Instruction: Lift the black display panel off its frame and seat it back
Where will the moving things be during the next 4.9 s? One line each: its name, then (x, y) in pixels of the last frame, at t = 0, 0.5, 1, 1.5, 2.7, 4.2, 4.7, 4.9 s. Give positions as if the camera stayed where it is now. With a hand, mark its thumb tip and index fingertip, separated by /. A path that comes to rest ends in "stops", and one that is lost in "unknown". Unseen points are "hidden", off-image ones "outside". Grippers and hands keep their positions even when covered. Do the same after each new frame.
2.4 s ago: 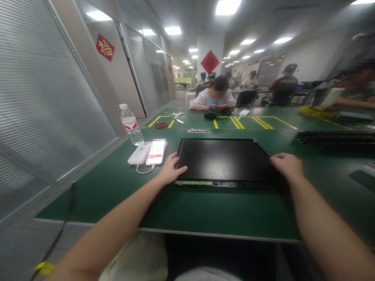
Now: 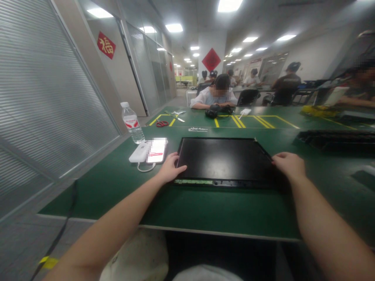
left hand: (185, 166)/(182, 160) (186, 167)/(182, 160) (186, 167)/(182, 161) (187, 169)/(184, 157) (182, 177)/(187, 171) (182, 165)/(182, 156) (176, 164)/(182, 155) (177, 160)/(181, 151)

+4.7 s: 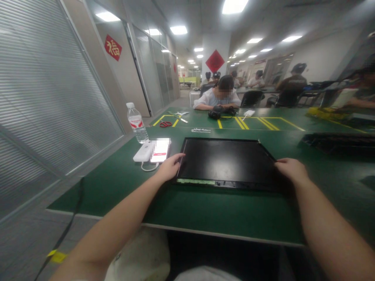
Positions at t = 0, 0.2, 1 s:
left hand: (179, 164)/(185, 156) (180, 160)/(184, 151) (182, 158)/(178, 147)

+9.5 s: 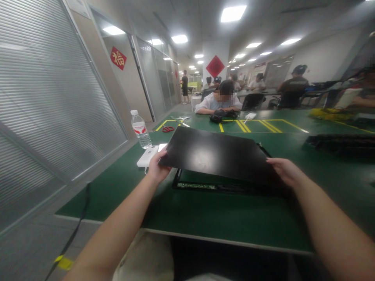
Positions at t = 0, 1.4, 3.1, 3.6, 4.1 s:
black display panel: (217, 154) (226, 161) stops
left hand: (168, 152)/(169, 144) (183, 163)/(184, 155) (188, 167)/(187, 161) (185, 166)/(188, 160) (185, 167)/(188, 163)
right hand: (264, 162)/(258, 160) (287, 154)/(277, 157) (275, 160)/(274, 162) stops

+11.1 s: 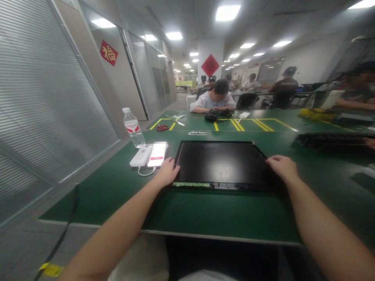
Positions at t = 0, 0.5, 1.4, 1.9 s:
left hand: (180, 167)/(178, 165) (175, 166)/(177, 163) (176, 160)/(177, 154) (179, 159)/(175, 153)

